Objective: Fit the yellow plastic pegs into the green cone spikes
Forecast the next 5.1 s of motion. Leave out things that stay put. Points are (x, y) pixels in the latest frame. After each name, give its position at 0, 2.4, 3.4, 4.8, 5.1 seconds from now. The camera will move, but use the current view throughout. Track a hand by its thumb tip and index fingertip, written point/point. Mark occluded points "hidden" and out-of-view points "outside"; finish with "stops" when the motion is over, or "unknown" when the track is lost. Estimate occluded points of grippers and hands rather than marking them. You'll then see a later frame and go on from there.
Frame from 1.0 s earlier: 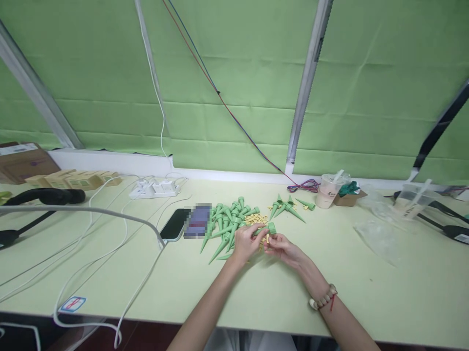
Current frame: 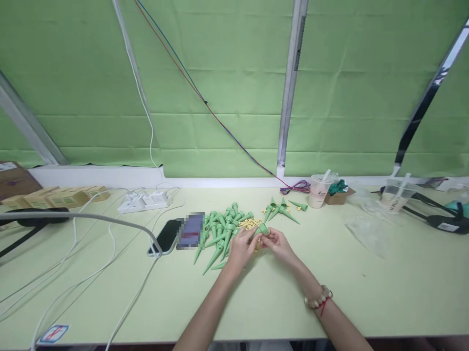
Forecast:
green cone spike: (260, 230) (257, 240) (271, 242) (268, 238) (276, 241)
yellow plastic peg: (262, 237) (264, 246) hidden hidden hidden
left hand: (258, 234)/(260, 228) (254, 245)/(257, 238) (271, 246)/(270, 235) (265, 244)/(266, 236) (273, 249)/(271, 239)
right hand: (260, 237)/(263, 239) (255, 243)/(252, 247) (267, 237)/(271, 245) (269, 231)/(275, 251) (277, 229)/(283, 241)

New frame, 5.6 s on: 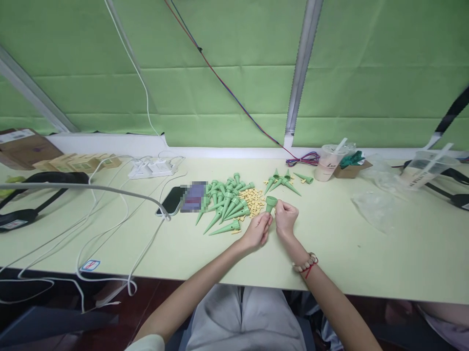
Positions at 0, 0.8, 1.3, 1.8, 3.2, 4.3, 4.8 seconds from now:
green cone spike: (270, 206) (255, 198) (256, 198) (257, 197) (254, 198) (249, 192) (254, 198)
left hand: (269, 212)/(269, 225) (256, 202)/(260, 214) (256, 201)/(258, 216) (256, 201)/(258, 214) (253, 203)/(254, 200) (245, 198)/(248, 192) (251, 203)/(251, 200)
right hand: (280, 203)/(284, 214) (260, 200)/(263, 193) (262, 201)/(264, 199) (259, 202)/(265, 206) (259, 202)/(261, 205) (259, 198)/(255, 199) (256, 204)/(260, 208)

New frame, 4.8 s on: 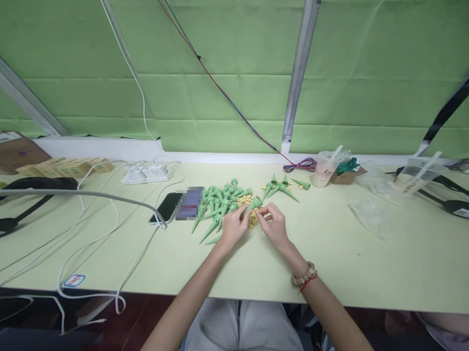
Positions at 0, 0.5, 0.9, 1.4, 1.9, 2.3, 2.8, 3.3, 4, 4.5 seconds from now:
right hand: (256, 212)/(260, 216) (254, 213)/(249, 215) (259, 211)/(259, 212) (257, 209)/(252, 209) (256, 211)/(257, 211) (254, 212)/(259, 216) (257, 208)/(253, 210) (258, 212)/(257, 217) (256, 210)/(258, 211) (257, 211)/(257, 209)

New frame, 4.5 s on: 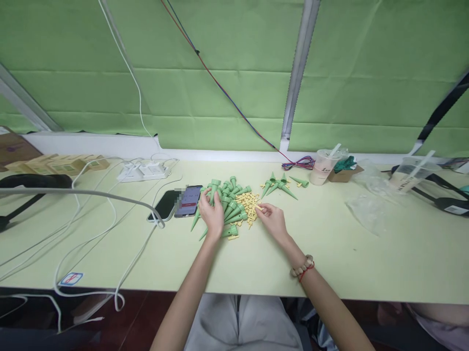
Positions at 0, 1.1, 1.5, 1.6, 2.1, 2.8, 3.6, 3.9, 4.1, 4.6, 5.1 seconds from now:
green cone spike: (287, 190) (281, 190) (272, 194) (266, 189) (245, 204) (258, 214) (256, 217) stops
right hand: (256, 208)/(257, 207) (278, 204)/(279, 197) (282, 201)/(279, 198) (275, 199)/(275, 196) (258, 207)/(258, 203) (261, 206)/(263, 210) (260, 207)/(264, 213) (261, 204)/(263, 211) (260, 205)/(264, 211) stops

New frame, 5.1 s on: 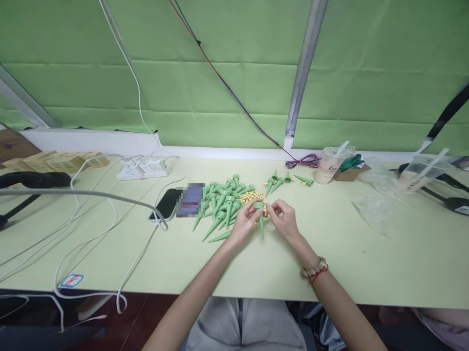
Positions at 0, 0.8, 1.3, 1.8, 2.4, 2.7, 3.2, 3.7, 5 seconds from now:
green cone spike: (261, 217) (264, 222) (262, 213) (257, 212) (256, 209) (254, 211) (253, 210) (255, 209) (257, 211)
left hand: (264, 209)/(264, 201) (268, 215)/(267, 210) (265, 210)/(262, 198) stops
right hand: (267, 206)/(270, 215) (269, 209)/(274, 226) (267, 204)/(271, 208) (264, 208)/(266, 210) (264, 207)/(266, 207) (263, 210)/(266, 213) (264, 208)/(263, 205) stops

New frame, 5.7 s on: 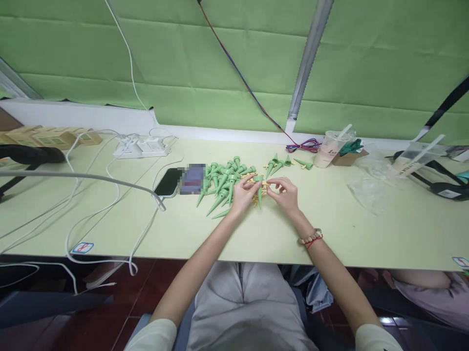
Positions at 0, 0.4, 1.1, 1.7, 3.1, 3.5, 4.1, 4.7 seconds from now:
green cone spike: (259, 188) (259, 188) (250, 182) (259, 187) (259, 187) (254, 187) (261, 184) (254, 180)
left hand: (263, 182)/(259, 175) (264, 183)/(260, 176) (252, 176)/(246, 171) (264, 184)/(260, 175) (267, 188)/(263, 180) (261, 185)/(255, 180) (266, 185)/(264, 179) (259, 181)/(257, 175)
right hand: (268, 186)/(266, 183) (267, 184)/(264, 181) (267, 186)/(264, 186) (263, 190)/(265, 187) (263, 192)/(264, 192) (256, 196)/(259, 198) (258, 196)/(262, 194) (263, 187)/(262, 184)

